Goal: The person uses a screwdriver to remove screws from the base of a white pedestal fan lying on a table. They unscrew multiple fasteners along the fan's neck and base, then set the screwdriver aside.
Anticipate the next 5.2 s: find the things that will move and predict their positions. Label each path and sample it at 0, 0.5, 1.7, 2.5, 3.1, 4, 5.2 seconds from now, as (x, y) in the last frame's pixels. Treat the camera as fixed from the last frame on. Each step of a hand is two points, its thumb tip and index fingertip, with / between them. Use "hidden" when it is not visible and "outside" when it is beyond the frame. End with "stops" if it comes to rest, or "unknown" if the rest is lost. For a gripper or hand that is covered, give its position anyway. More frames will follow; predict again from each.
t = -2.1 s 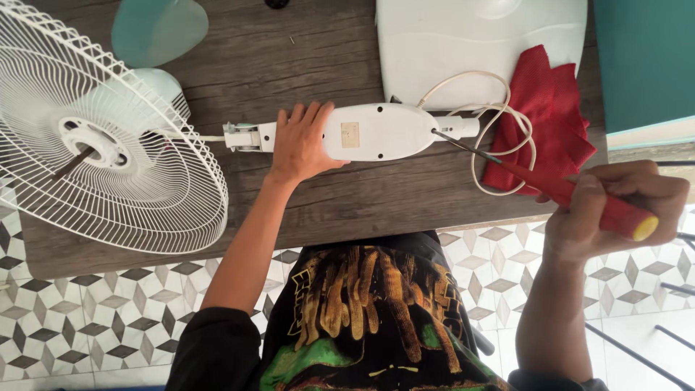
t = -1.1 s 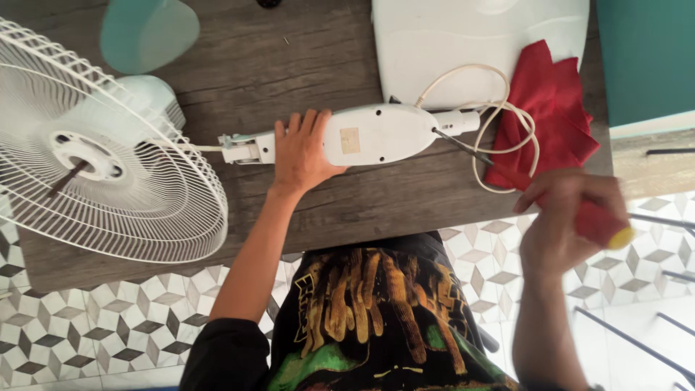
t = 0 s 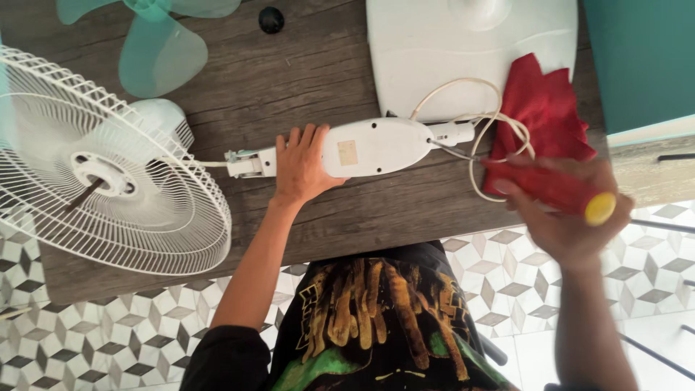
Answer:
red screwdriver with yellow cap: (532, 180) (556, 203) (413, 144) (454, 126) (391, 186) (358, 191) (382, 181)
left hand: (344, 179)/(327, 131) (343, 178)/(325, 132) (343, 175)/(326, 128) (327, 169)/(302, 128) (326, 169)/(307, 131) (328, 167)/(307, 131) (331, 171)/(310, 130)
right hand: (506, 179)/(544, 163) (553, 180)/(595, 175) (388, 152)/(401, 123) (425, 102)/(460, 109) (358, 161)/(371, 172) (321, 177)/(335, 181) (351, 175)/(371, 167)

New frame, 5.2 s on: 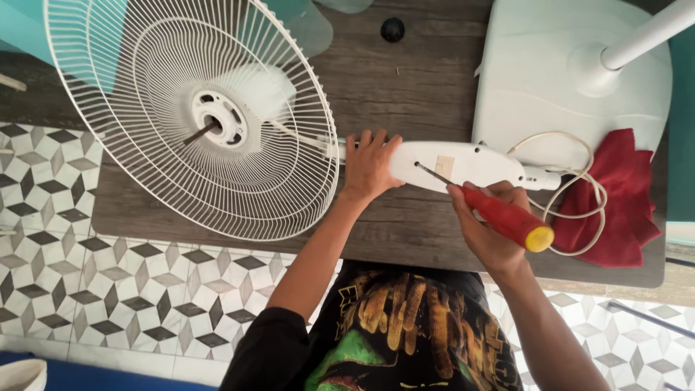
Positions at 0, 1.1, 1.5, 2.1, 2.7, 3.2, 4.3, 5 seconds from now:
red screwdriver with yellow cap: (489, 207) (484, 81) (546, 131) (576, 209) (559, 214) (545, 232) (529, 233) (525, 207)
small metal screw: (397, 72) (393, 60) (403, 101) (414, 172) (403, 182) (393, 194) (382, 186) (384, 189)
left hand: (402, 184)/(400, 140) (406, 189)/(399, 140) (419, 155)/(390, 110) (409, 177)/(415, 174) (398, 187)/(404, 180) (386, 194)/(394, 188) (375, 189)/(384, 179) (380, 194)/(382, 186)
right hand: (456, 193)/(483, 192) (467, 75)/(483, 70) (540, 123)/(558, 116) (591, 209)/(592, 206) (572, 208)/(572, 207) (520, 227)/(536, 214) (503, 224)/(542, 215) (511, 198)/(527, 194)

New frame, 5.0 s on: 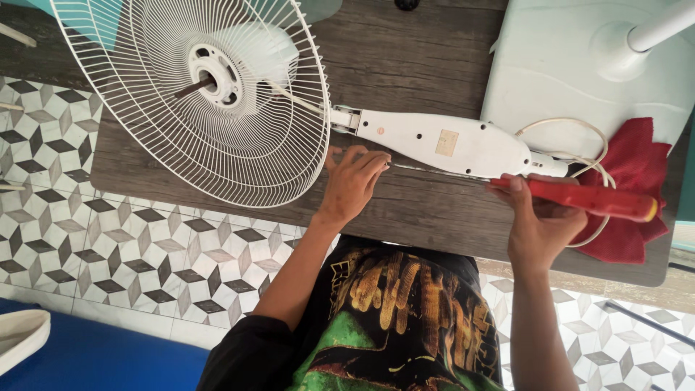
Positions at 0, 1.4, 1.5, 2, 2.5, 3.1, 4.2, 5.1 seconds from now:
red screwdriver with yellow cap: (532, 189) (445, 103) (425, 102) (385, 93) (387, 108) (358, 125) (357, 80) (391, 90)
left hand: (385, 169)/(388, 161) (378, 146)/(372, 111) (379, 146)/(372, 110) (377, 144)/(370, 108) (370, 153)/(365, 115) (397, 134)/(346, 98) (371, 99)/(343, 57) (384, 96)/(384, 46)
right hand: (519, 179)/(536, 176) (406, 120)/(411, 107) (393, 126)/(394, 104) (369, 119)/(372, 95) (361, 117)/(387, 107) (363, 136)/(352, 98) (366, 118)/(363, 76) (386, 131)/(394, 89)

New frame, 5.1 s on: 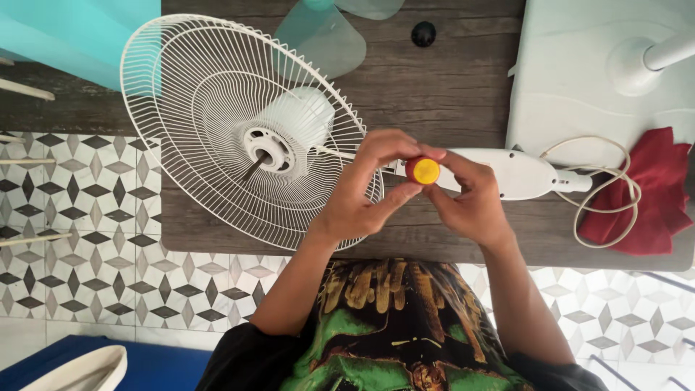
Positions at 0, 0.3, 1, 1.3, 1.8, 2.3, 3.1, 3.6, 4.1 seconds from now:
red screwdriver with yellow cap: (421, 171) (428, 176) (442, 184) (438, 174) (435, 180) (434, 180) (429, 169) (417, 193) (408, 167)
left hand: (422, 195)/(416, 154) (443, 197)/(427, 150) (453, 207)/(446, 170) (437, 201)/(441, 169) (434, 207)/(450, 177) (443, 219)/(451, 169) (440, 189)/(450, 157) (453, 211)/(437, 215) (448, 169)/(425, 157)
right hand: (417, 192)/(420, 157) (428, 192)/(436, 159) (424, 192)/(446, 167) (429, 188)/(437, 157) (417, 185)/(429, 162) (419, 184)/(431, 159) (410, 196)/(428, 137) (417, 172)/(427, 146) (413, 177)/(428, 151)

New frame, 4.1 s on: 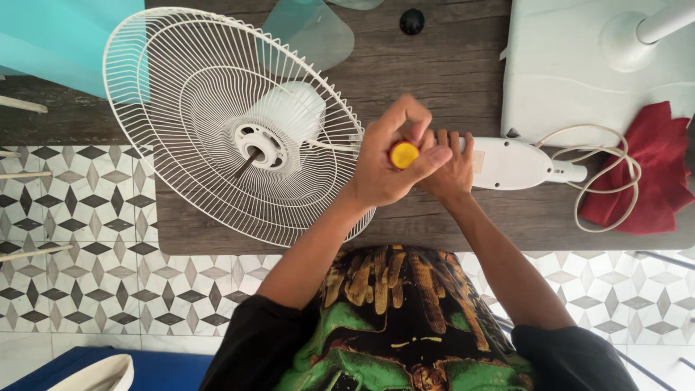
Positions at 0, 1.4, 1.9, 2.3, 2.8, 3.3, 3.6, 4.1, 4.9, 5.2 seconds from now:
red screwdriver with yellow cap: (402, 154) (368, 143) (381, 139) (382, 173) (394, 177) (386, 173) (389, 176) (402, 148) (411, 145) (421, 160)
left hand: (444, 153)/(420, 143) (400, 154)/(392, 141) (409, 155)/(405, 142) (427, 189)/(417, 180) (416, 187)/(433, 178) (398, 180)/(410, 192) (407, 187)/(408, 192) (431, 141)/(430, 150) (429, 140)/(432, 133) (442, 158)/(440, 166)

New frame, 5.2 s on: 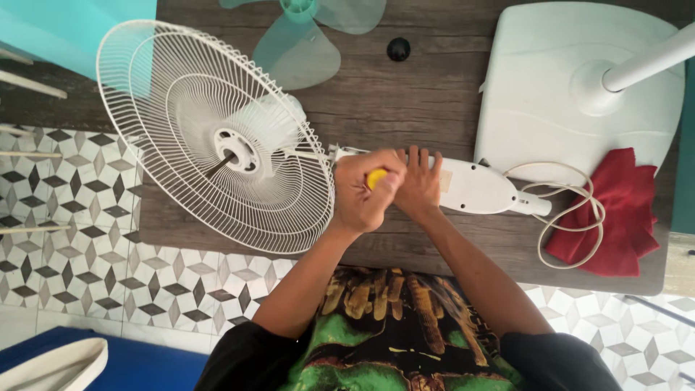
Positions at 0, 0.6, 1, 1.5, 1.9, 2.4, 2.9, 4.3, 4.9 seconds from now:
red screwdriver with yellow cap: (375, 177) (365, 126) (364, 160) (344, 128) (332, 151) (353, 157) (338, 156) (331, 141) (332, 141)
left hand: (392, 177)/(393, 185) (370, 129)/(374, 117) (393, 146)/(388, 170) (369, 122)/(361, 121) (354, 155)/(335, 170) (375, 136)/(381, 162) (362, 167)/(350, 186) (352, 130)/(348, 156) (360, 151)/(348, 163)

